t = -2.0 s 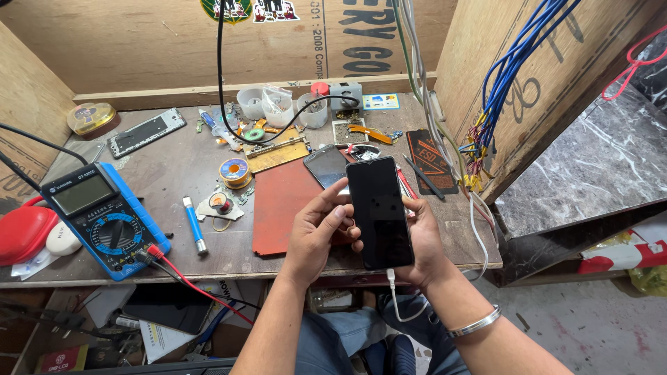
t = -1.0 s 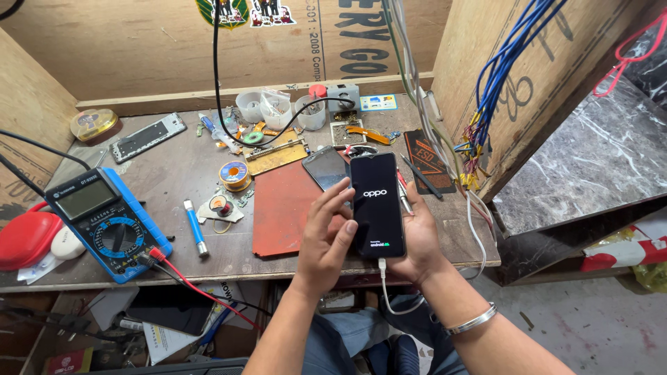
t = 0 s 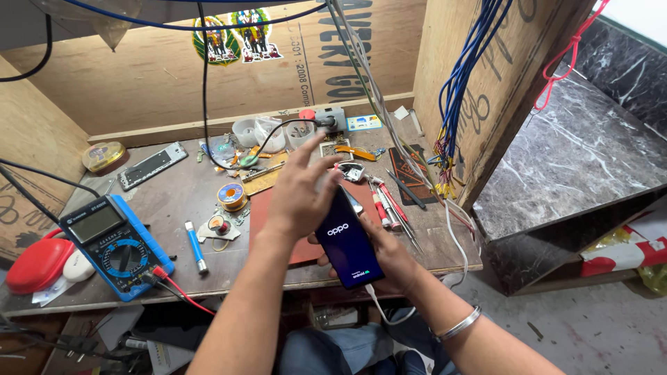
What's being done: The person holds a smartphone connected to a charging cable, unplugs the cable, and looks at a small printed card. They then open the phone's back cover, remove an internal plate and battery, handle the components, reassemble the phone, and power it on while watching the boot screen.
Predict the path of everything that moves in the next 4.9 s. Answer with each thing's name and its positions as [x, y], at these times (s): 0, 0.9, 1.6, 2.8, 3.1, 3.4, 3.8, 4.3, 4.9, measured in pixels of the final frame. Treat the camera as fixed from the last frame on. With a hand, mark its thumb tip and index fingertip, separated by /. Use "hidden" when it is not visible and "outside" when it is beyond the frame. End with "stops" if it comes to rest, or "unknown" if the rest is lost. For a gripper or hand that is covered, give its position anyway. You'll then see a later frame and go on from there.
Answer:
black Oppo smartphone: [345, 237] [347, 238] [347, 238] [360, 222] [342, 229] [325, 234] [297, 226] [289, 225] [290, 225]
white charging cable: [391, 322] [390, 328] [390, 327] [382, 323] [372, 321] [352, 336] [356, 324] [349, 316] [345, 315]
cracked black phone display: [311, 186] [311, 186] [311, 186] [311, 186] [311, 186] [311, 186] [311, 186] [304, 190] [354, 187]
red and white screwdrivers: [384, 205] [384, 205] [384, 205] [384, 205] [384, 205] [384, 205] [384, 205] [384, 205] [395, 178]
left hand: [339, 175]/[336, 153] [327, 189]/[324, 195] [323, 188]/[327, 193] [322, 224]/[328, 206] [348, 247]/[343, 223] [326, 243]/[328, 224] [298, 231]/[294, 206] [291, 231]/[287, 204] [292, 231]/[288, 202]
right hand: [364, 216]/[326, 225] [367, 209]/[324, 218] [367, 210]/[325, 217] [385, 201]/[341, 210] [371, 210]/[345, 214] [359, 220]/[335, 222] [374, 200]/[368, 193] [310, 219]/[327, 186] [365, 217]/[385, 190]

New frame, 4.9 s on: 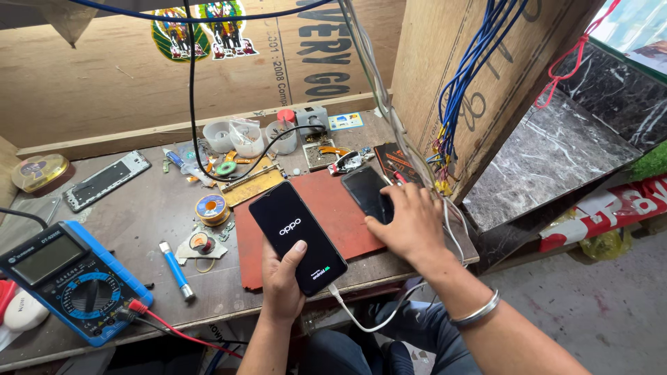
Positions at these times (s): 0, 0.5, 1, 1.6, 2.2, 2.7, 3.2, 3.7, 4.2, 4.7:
white charging cable: [368, 329] [368, 330] [370, 328] [370, 326] [368, 326] [373, 328] [372, 327] [342, 292] [346, 301] [372, 324]
small colourful printed card: [345, 121] [345, 121] [345, 121] [345, 121] [345, 121] [345, 121] [345, 121] [338, 122] [350, 120] [357, 208]
cracked black phone display: [369, 194] [391, 170] [394, 176] [398, 183] stops
crumpled glue tube: [348, 161] [348, 161] [345, 162] [387, 137] [384, 130] stops
red and white screwdrivers: [399, 179] [417, 165] hidden hidden [425, 187] stops
right hand: [369, 221]/[386, 191] [381, 196]/[402, 173] [362, 164]/[343, 143] [393, 124]/[390, 111] [350, 169]/[354, 168] [354, 241]/[348, 221] [348, 144]/[358, 125] [328, 124]/[364, 98] [348, 108]/[350, 109] [362, 222]/[358, 213]

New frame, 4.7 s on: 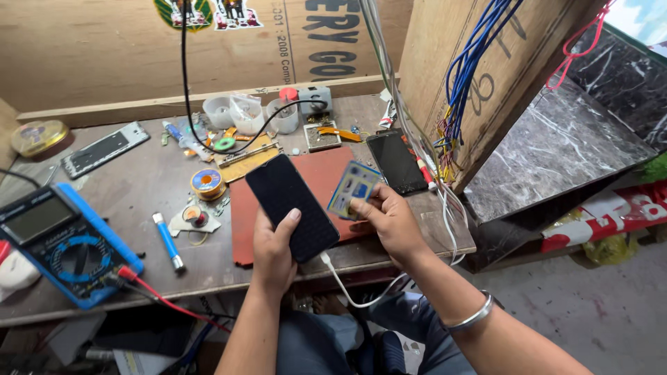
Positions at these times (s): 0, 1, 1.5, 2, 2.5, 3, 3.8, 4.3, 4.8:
black Oppo smartphone: [292, 207] [317, 215] [317, 216] [315, 215] [315, 215] [313, 215] [316, 216] [316, 214] [312, 212]
small colourful printed card: [354, 191] [347, 203] [346, 205] [343, 205] [343, 205] [342, 207] [348, 208] [344, 204] [341, 202]
left hand: [295, 213]/[289, 186] [325, 218]/[324, 226] [322, 218]/[326, 228] stops
right hand: [356, 203]/[353, 193] [375, 200]/[365, 171] [378, 200]/[363, 176] [376, 201]/[360, 177] [375, 201]/[360, 178] [367, 208]/[359, 180] [396, 183]/[394, 190] [365, 204]/[363, 201] [394, 190]/[392, 182]

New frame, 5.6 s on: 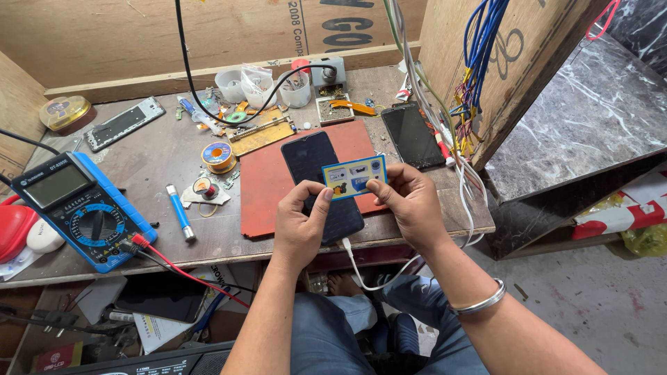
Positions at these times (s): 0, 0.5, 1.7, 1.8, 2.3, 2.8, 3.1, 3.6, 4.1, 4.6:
left hand: [331, 190]/[333, 197] [350, 206]/[345, 185] [322, 188]/[335, 199] stops
right hand: [372, 184]/[373, 177] [366, 203]/[363, 192] [381, 184]/[375, 158] stops

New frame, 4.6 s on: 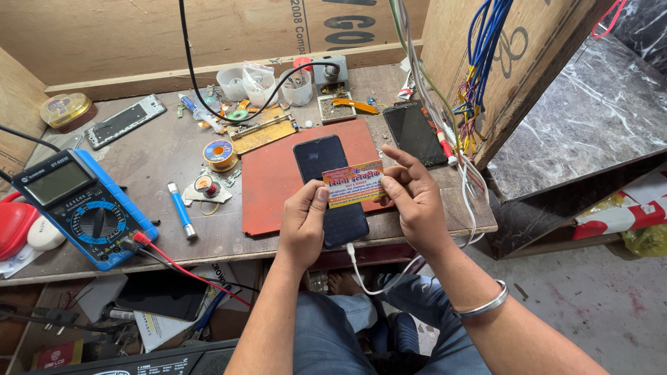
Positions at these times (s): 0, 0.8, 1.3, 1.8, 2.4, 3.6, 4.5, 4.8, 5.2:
black Oppo smartphone: [331, 191] [321, 186] [317, 185] stops
small colourful printed card: [354, 183] [360, 168] [363, 161] [367, 160] [373, 157] [373, 157] [373, 161] [377, 183] [387, 195]
left hand: [326, 186]/[337, 200] [307, 180]/[319, 206] [302, 180]/[312, 206] stops
right hand: [388, 181]/[383, 155] [389, 174]/[386, 168] [390, 173]/[389, 166] [394, 171]/[392, 164] [398, 167]/[397, 161] [397, 168]/[396, 162] [399, 166]/[395, 155] [401, 166]/[388, 160] [405, 173]/[392, 175]

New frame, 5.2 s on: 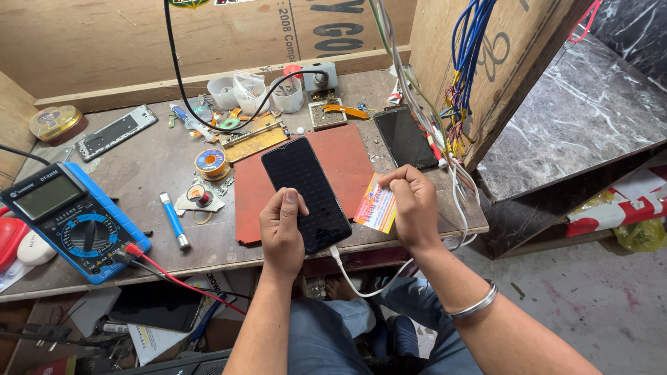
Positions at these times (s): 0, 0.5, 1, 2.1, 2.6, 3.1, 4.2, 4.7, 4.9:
black Oppo smartphone: [306, 195] [307, 194] [311, 195] [333, 178] stops
white charging cable: [364, 295] [363, 295] [362, 296] [369, 278] [370, 280] stops
small colourful printed card: [377, 204] [367, 122] stops
left hand: [289, 192]/[300, 217] [290, 191]/[302, 216] [298, 192]/[315, 210] [330, 210]/[301, 157] stops
right hand: [395, 182]/[382, 184] [394, 179]/[416, 137] [360, 197]/[359, 185] [358, 195]/[354, 167] [360, 197]/[363, 159] [356, 196]/[352, 168] [356, 199]/[354, 167] [357, 200]/[355, 166] [358, 201]/[360, 163]

